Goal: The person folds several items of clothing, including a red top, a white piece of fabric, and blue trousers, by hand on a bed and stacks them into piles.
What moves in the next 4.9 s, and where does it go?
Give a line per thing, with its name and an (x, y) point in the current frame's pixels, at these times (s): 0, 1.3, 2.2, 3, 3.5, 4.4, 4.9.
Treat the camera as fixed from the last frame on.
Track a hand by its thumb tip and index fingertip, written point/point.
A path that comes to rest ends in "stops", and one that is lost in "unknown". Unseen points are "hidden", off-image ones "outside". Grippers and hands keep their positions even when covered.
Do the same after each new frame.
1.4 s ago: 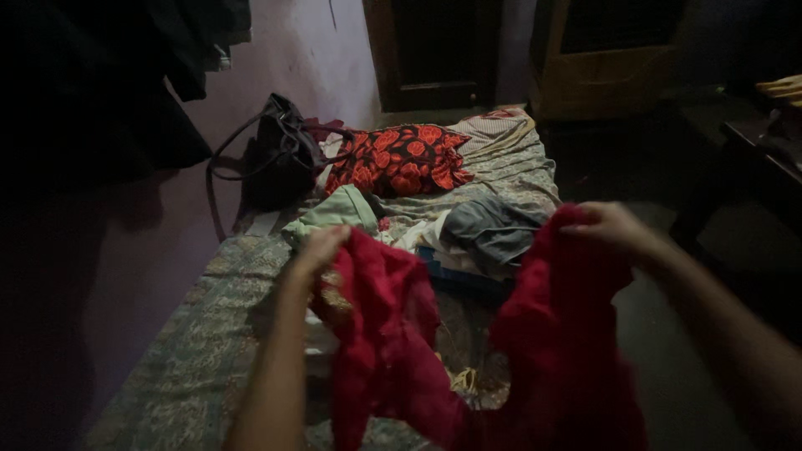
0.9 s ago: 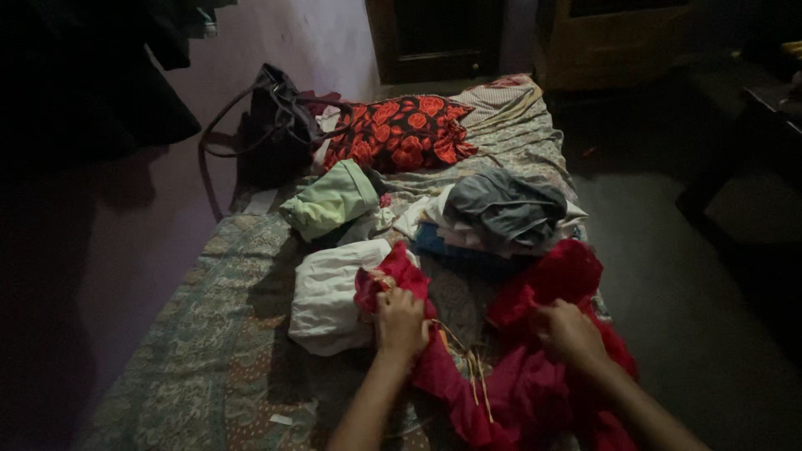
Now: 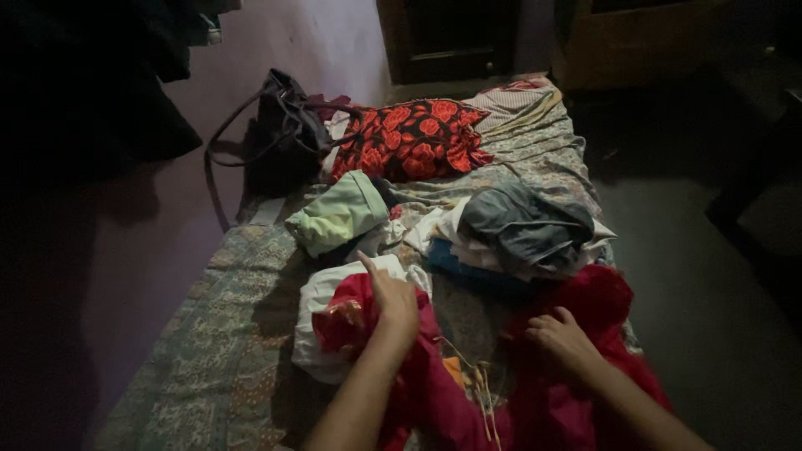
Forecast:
red top with gold trim: (533, 388) (524, 335) (516, 305) (546, 323) (504, 305) (486, 383) (461, 382)
left hand: (401, 298)/(397, 294) (448, 237)/(441, 223) (489, 208)/(470, 221) (547, 278)/(548, 205) (472, 237)/(495, 206) (474, 424)/(466, 420) (435, 414)/(429, 407)
right hand: (543, 344)/(526, 331) (547, 254)/(547, 246) (544, 227)/(542, 229) (548, 252)/(525, 227) (577, 256)/(555, 243) (545, 404)/(545, 398) (462, 322)/(460, 305)

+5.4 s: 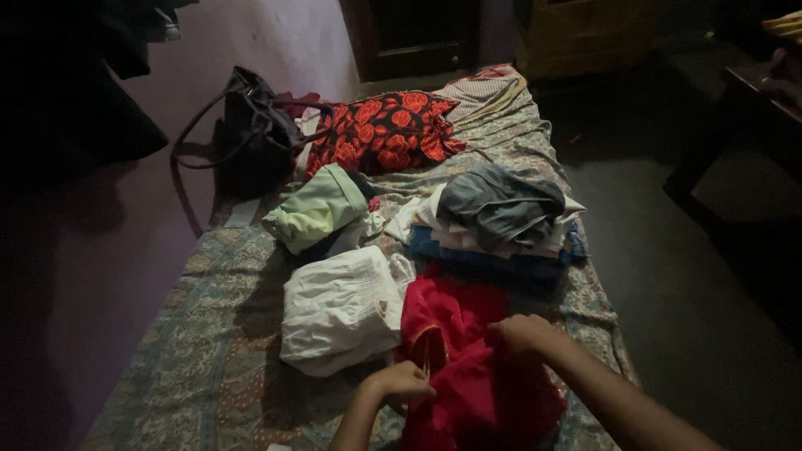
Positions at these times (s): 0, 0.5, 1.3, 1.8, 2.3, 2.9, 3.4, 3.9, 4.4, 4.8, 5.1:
red top with gold trim: (470, 366) (451, 353) (459, 351) (447, 328) (442, 298) (462, 318) (459, 321) (345, 297) (326, 283) (322, 291) (329, 295)
left hand: (435, 394)/(427, 396) (423, 367)/(412, 365) (444, 326)/(433, 313) (441, 311)/(436, 282) (449, 314)/(434, 286) (445, 313)/(409, 287) (449, 313)/(443, 302) (331, 276)/(343, 251) (346, 272)/(327, 223) (319, 266)/(309, 256) (333, 276)/(315, 266)
right hand: (491, 359)/(482, 334) (443, 308)/(436, 284) (460, 320)/(454, 290) (449, 333)/(448, 305) (448, 332)/(443, 306) (471, 340)/(515, 301) (465, 307)/(466, 315) (399, 281)/(392, 262) (371, 281)/(385, 240) (329, 281)/(324, 256) (347, 297)/(339, 269)

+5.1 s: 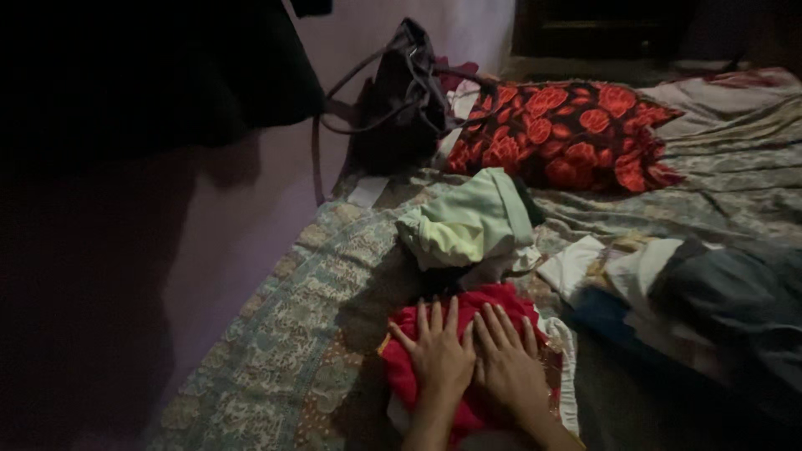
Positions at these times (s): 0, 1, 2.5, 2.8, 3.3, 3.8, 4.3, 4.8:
red top with gold trim: (466, 357) (470, 338) stops
left hand: (469, 321)/(449, 296) (559, 335)/(533, 299) outside outside outside unknown
right hand: (478, 352)/(478, 312) (602, 415)/(592, 360) outside outside outside unknown

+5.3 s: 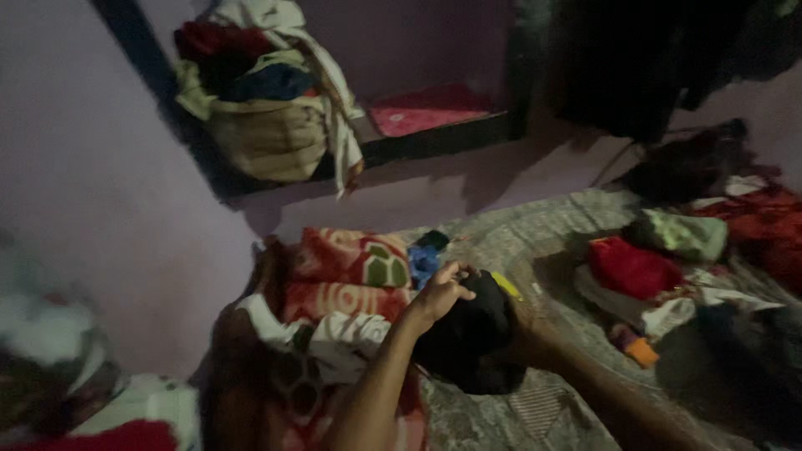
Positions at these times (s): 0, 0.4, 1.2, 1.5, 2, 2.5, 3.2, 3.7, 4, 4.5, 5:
folded black garment: (470, 335) (553, 331) outside outside outside outside outside stops
left hand: (471, 295)/(471, 279) (542, 300)/(527, 249) (731, 299)/(709, 293) (763, 340)/(746, 327) outside/(793, 347) (750, 340)/(742, 314) (630, 339)/(612, 294) (490, 333)/(477, 288) (414, 355)/(397, 311) (361, 401)/(350, 387) (389, 350)/(388, 354)
right hand: (487, 355)/(494, 285) (578, 314)/(573, 308) outside/(794, 335) outside (796, 391)/(783, 358) (790, 359)/(786, 326) (654, 365)/(652, 331) (529, 355)/(519, 320) (443, 355)/(435, 325) (423, 386)/(401, 356) (423, 376)/(407, 359)

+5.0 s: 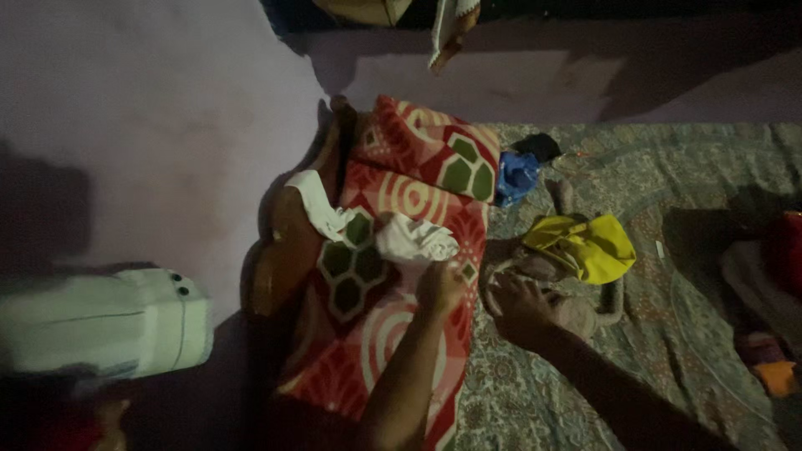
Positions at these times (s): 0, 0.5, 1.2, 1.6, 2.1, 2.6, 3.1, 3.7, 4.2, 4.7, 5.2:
thin white cloth: (417, 241) (498, 277) outside outside outside outside outside outside outside outside outside
left hand: (467, 276)/(463, 279) (624, 297)/(631, 270) outside outside outside outside outside outside outside outside outside
right hand: (499, 319)/(485, 294) (622, 308)/(625, 261) outside outside outside outside outside outside outside outside outside

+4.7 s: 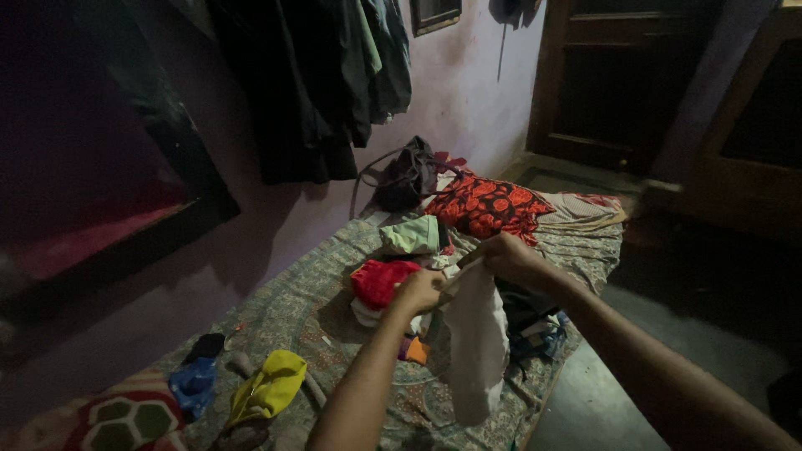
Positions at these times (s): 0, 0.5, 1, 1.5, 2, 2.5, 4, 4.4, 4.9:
thin white cloth: (476, 338) (449, 326) (432, 390) (419, 361) (427, 358) (427, 418) (423, 415) (426, 408) (438, 337)
left hand: (457, 298)/(449, 288) (410, 286)/(414, 277) (407, 390)/(402, 386) (383, 311)/(385, 310) (398, 344)/(380, 340) (392, 417)/(390, 413) outside/(415, 449) (406, 377)/(410, 371) (414, 312)/(415, 298)
right hand: (496, 268)/(468, 260) (492, 268)/(473, 261) (477, 384)/(476, 386) (455, 302)/(451, 302) (463, 335)/(461, 334) (461, 408)/(461, 413) outside (440, 384)/(425, 392) (420, 297)/(438, 292)

